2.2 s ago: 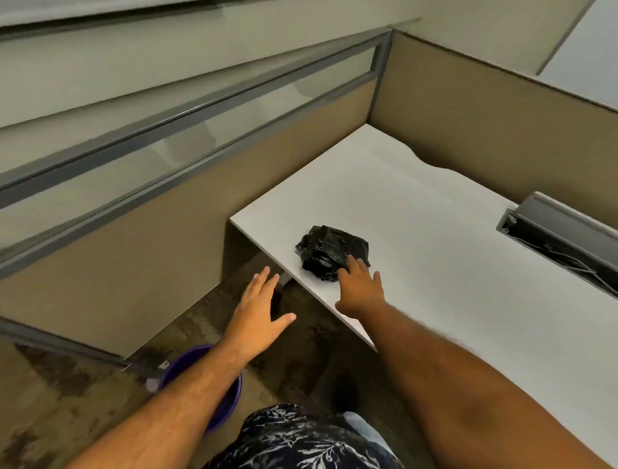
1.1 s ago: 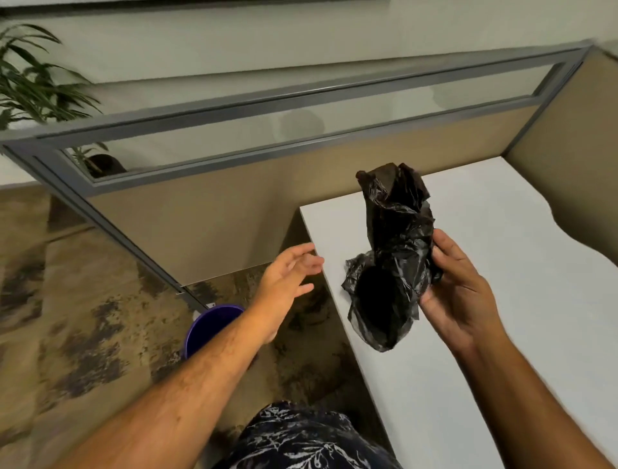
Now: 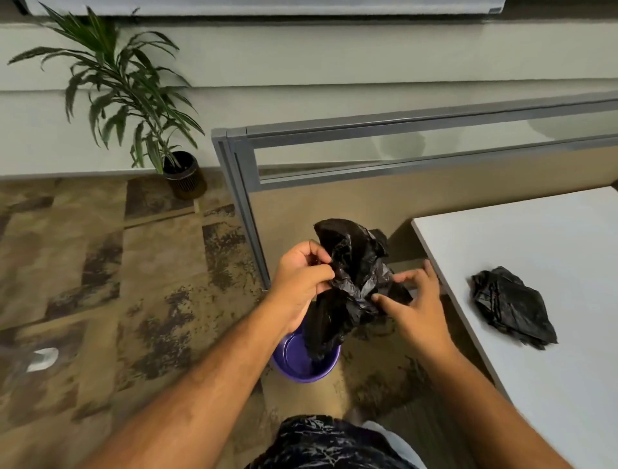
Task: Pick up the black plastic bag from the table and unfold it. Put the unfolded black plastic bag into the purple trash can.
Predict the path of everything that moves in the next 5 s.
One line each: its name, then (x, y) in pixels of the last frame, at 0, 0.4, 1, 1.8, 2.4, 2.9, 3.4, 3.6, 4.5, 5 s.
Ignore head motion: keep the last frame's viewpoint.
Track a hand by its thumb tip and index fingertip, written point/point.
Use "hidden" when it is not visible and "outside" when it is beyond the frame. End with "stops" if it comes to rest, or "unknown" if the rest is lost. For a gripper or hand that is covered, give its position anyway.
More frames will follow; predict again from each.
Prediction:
black plastic bag: (348, 282) (325, 284) (310, 290) (293, 324) (312, 328) (313, 328) (309, 341) (311, 339) (305, 348) (310, 345)
purple trash can: (305, 356) (305, 356) (305, 356) (305, 356) (305, 356) (305, 356) (305, 356) (305, 356) (305, 356) (307, 341)
left hand: (331, 279)/(328, 264) (271, 284)/(290, 266) (253, 274)/(258, 268) (270, 304)/(268, 303) (298, 308)/(297, 311) (292, 306)/(284, 315) (267, 348)/(269, 343) (268, 344)/(270, 343) (262, 352)/(262, 353) (267, 342)/(271, 343)
right hand: (373, 297)/(389, 284) (359, 313)/(355, 292) (371, 329)/(355, 315) (325, 355)/(322, 342) (338, 349)/(339, 336) (333, 359)/(339, 344) (324, 379)/(331, 376) (329, 377)/(333, 376) (312, 391)/(315, 382) (329, 389)/(330, 384)

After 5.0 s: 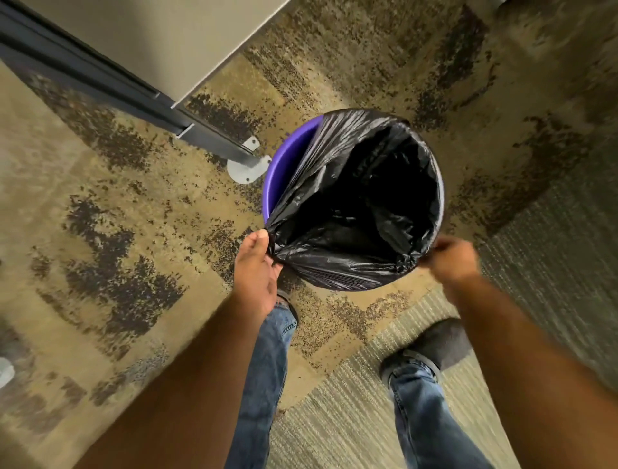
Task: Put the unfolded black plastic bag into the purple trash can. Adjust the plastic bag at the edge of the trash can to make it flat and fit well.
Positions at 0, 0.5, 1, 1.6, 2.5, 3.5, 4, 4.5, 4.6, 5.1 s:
black plastic bag: (357, 201) (360, 224) (358, 212) (358, 219) (353, 216) (346, 212) (349, 212) (345, 217) (342, 203) (349, 208)
purple trash can: (351, 200) (341, 209) (337, 204) (342, 216) (352, 220) (352, 220) (352, 220) (352, 220) (352, 220) (367, 222)
left hand: (264, 238)/(272, 234) (265, 212)/(271, 216) (259, 200)/(269, 200) (259, 203)/(270, 201) (277, 277)/(280, 272) (282, 280)/(283, 277) (286, 286)/(285, 283) (284, 288)/(289, 276) (272, 281)/(275, 267) (286, 215)/(287, 216)
right hand: (427, 260)/(425, 249) (342, 150)/(330, 141) (321, 124)/(322, 120) (339, 124)/(342, 130) (398, 288)/(405, 300) (370, 309)/(371, 305) (362, 310)/(362, 312) (366, 316)/(366, 309) (387, 315)/(387, 299) (398, 279)/(411, 266)

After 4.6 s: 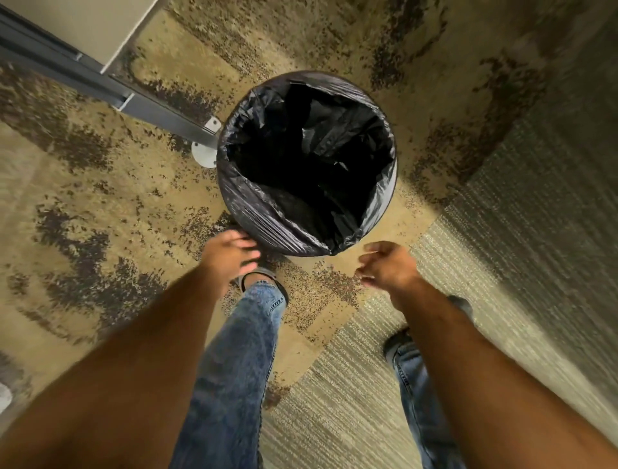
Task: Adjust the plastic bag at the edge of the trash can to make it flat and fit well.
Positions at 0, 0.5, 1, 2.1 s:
black plastic bag: (307, 164) (315, 169) (472, 182) outside
purple trash can: (307, 164) (326, 169) (524, 185) outside
left hand: (249, 252)/(250, 239) (248, 179)/(249, 179) (408, 180)/(419, 168) (594, 139)/(604, 137)
right hand: (366, 268)/(365, 253) (371, 230)/(383, 216) (514, 260)/(528, 249) outside

